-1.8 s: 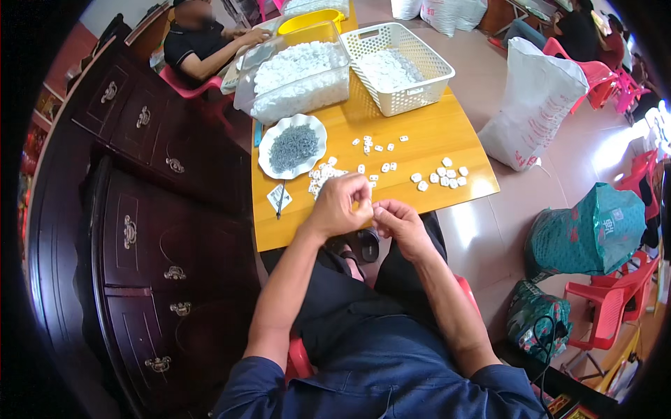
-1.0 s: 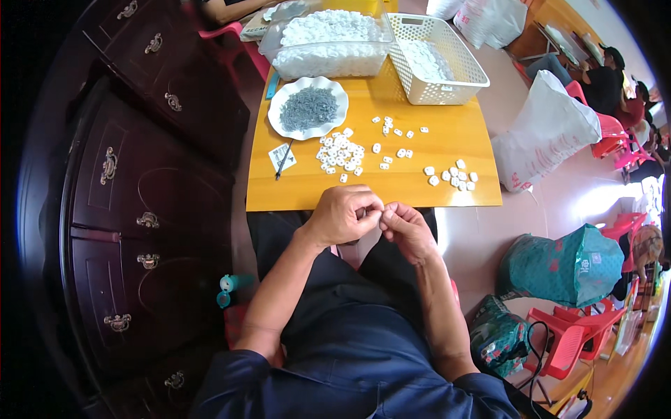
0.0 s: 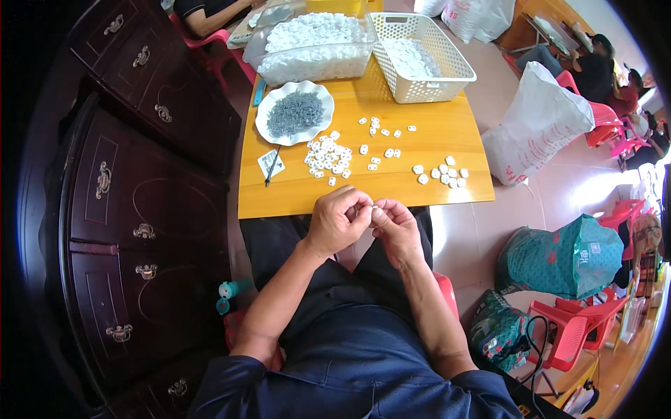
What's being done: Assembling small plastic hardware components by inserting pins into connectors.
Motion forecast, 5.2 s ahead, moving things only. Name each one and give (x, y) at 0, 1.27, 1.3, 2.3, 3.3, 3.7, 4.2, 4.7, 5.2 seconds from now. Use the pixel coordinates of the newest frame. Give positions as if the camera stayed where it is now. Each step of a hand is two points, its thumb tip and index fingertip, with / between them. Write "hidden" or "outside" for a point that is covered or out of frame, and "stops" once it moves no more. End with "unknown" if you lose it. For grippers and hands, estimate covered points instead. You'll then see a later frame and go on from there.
white two-hole plastic housing: (389, 153) (389, 153) (389, 153) (388, 153) (366, 183) (366, 194) (370, 202) (373, 207) (379, 206)
small white connector insert: (374, 207) (372, 210) (372, 211) (397, 201) (385, 200) (377, 206) (378, 207) (376, 210) hidden
left hand: (368, 207)/(366, 208) (365, 208)/(363, 208) (365, 208)/(364, 208) (385, 157)/(379, 156) (365, 183)/(371, 177) (362, 191)/(365, 186) (366, 199)/(370, 194) (370, 204)/(372, 202) (379, 217)/(378, 192)
right hand: (376, 210)/(376, 204) (376, 212)/(375, 210) (376, 212)/(375, 210) (401, 203)/(401, 200) (389, 202)/(389, 199) (381, 207)/(381, 204) (382, 209)/(382, 206) (378, 211)/(378, 209) (384, 207)/(378, 205)

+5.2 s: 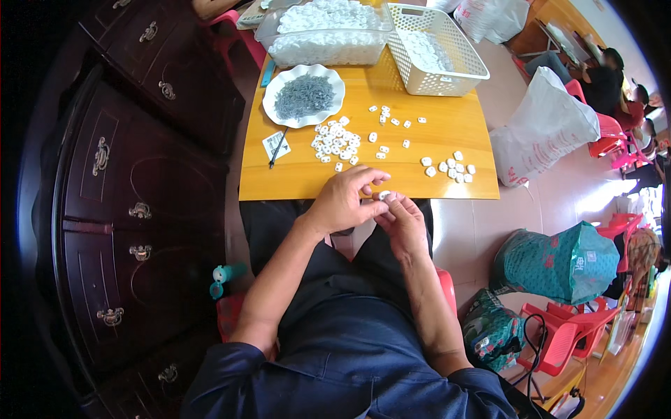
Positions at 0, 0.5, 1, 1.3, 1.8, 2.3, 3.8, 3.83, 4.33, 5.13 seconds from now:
white two-hole plastic housing: (385, 195) (382, 197) (380, 197) (381, 197) (398, 184) (424, 164) stops
left hand: (385, 206)/(385, 181) (382, 204)/(385, 189) (382, 203)/(384, 191) (383, 202)/(384, 192) (372, 192)/(373, 178) (376, 123)/(378, 122) (377, 125)/(372, 125) (376, 125)/(372, 125) (374, 125)/(375, 123) (365, 123)/(364, 120)
right hand: (389, 197)/(384, 194) (393, 194)/(380, 192) (390, 196)/(379, 197) (390, 195)/(378, 198) (406, 180)/(405, 185) (431, 160)/(433, 168) (381, 197)/(385, 197) stops

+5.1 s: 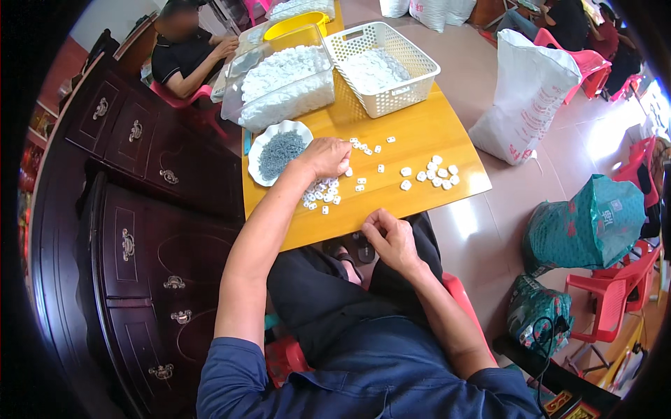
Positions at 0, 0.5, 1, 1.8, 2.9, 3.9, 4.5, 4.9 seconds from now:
small white connector insert: (360, 188) (360, 188) (360, 188) (360, 188) (364, 183) hidden (349, 217) (350, 217)
left hand: (343, 160)/(342, 158) (360, 216)/(356, 213) (358, 233)/(358, 228) (344, 215)/(344, 218) (317, 206)/(318, 208) (318, 208)/(320, 209) (340, 218)/(341, 217) (339, 218)/(340, 217)
right hand: (366, 226)/(371, 225) (369, 215)/(362, 221) (370, 224)/(365, 232) (366, 203)/(369, 205) (369, 184)/(372, 181) (364, 199)/(368, 196) (354, 218)/(353, 214) (353, 219)/(353, 214)

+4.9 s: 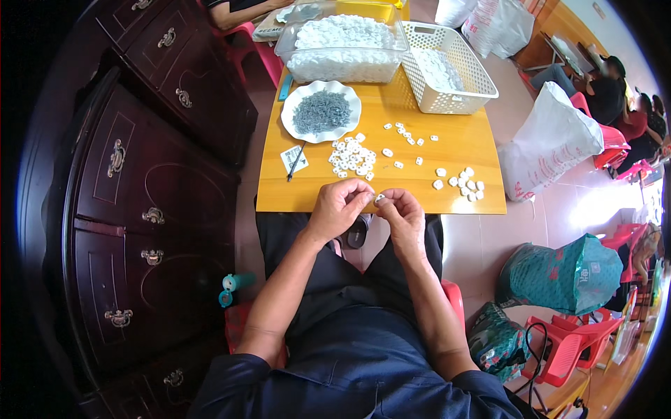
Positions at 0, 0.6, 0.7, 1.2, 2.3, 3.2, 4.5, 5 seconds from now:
white two-hole plastic housing: hidden hidden hidden (342, 174) (353, 175) (375, 199) (371, 205) (379, 204)
left hand: (369, 195)/(370, 193) (372, 199)/(370, 198) (372, 199)/(370, 198) (344, 180)/(342, 168) (350, 177)/(350, 174) (372, 202)/(379, 192) (366, 202)/(374, 197) (380, 215)/(381, 192)
right hand: (382, 199)/(381, 195) (380, 201)/(381, 199) (380, 202)/(381, 201) (383, 204)/(384, 200) (383, 204)/(382, 201) (396, 200)/(394, 196) (376, 208)/(376, 205) (384, 205)/(378, 204)

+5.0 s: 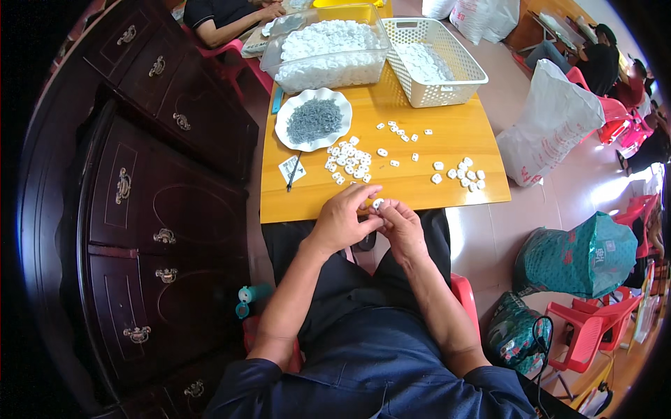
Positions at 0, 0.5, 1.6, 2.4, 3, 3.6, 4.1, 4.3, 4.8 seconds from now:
white two-hole plastic housing: (377, 204) (376, 208) (374, 210) (374, 210) (368, 211) (362, 213) (363, 213) (363, 214) (372, 215)
left hand: (379, 216)/(378, 193) (378, 217)/(379, 200) (378, 215)/(379, 203) (376, 216)/(381, 201) (365, 218)/(377, 203) (362, 221)/(371, 207) (362, 220)/(370, 209) (362, 222)/(371, 209) (374, 221)/(382, 210)
right hand: (383, 205)/(378, 205) (388, 203)/(374, 204) (385, 208)/(373, 211) (388, 208)/(374, 209) (375, 210)/(367, 213) (369, 215)/(366, 221) (370, 216)/(365, 221) (369, 217)/(365, 221) (379, 211)/(368, 213)

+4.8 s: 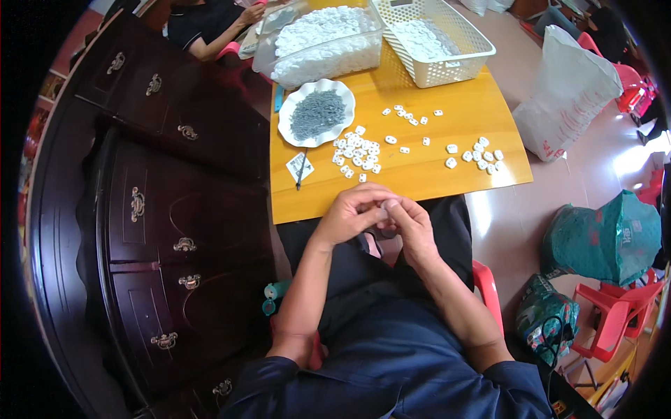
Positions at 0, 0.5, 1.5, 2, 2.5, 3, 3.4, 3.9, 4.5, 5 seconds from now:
blue folding knife: (279, 97) (279, 97) (247, 123) (356, 232) (360, 244) (347, 236) (352, 241) (356, 225) stops
white two-hole plastic housing: (385, 206) (394, 206) (391, 222) (389, 230) (400, 232) (412, 209) (396, 219) (391, 213) (386, 208) (380, 213)
left hand: (386, 213)/(394, 201) (294, 146)/(296, 140) (248, 135)/(249, 131) (358, 245)/(359, 235) (366, 240)/(370, 236) (331, 239)/(331, 232) (369, 245)/(357, 213) (352, 234)/(356, 221) (359, 229)/(360, 220) (361, 231)/(363, 220)
right hand: (391, 202)/(380, 205) (396, 203)/(390, 207) (387, 217)/(381, 227) (374, 230)/(374, 234) (381, 233)/(387, 233) (394, 205)/(396, 213) (377, 213)/(382, 223) (395, 205)/(384, 194) (395, 205)/(379, 193) (386, 213)/(377, 203)

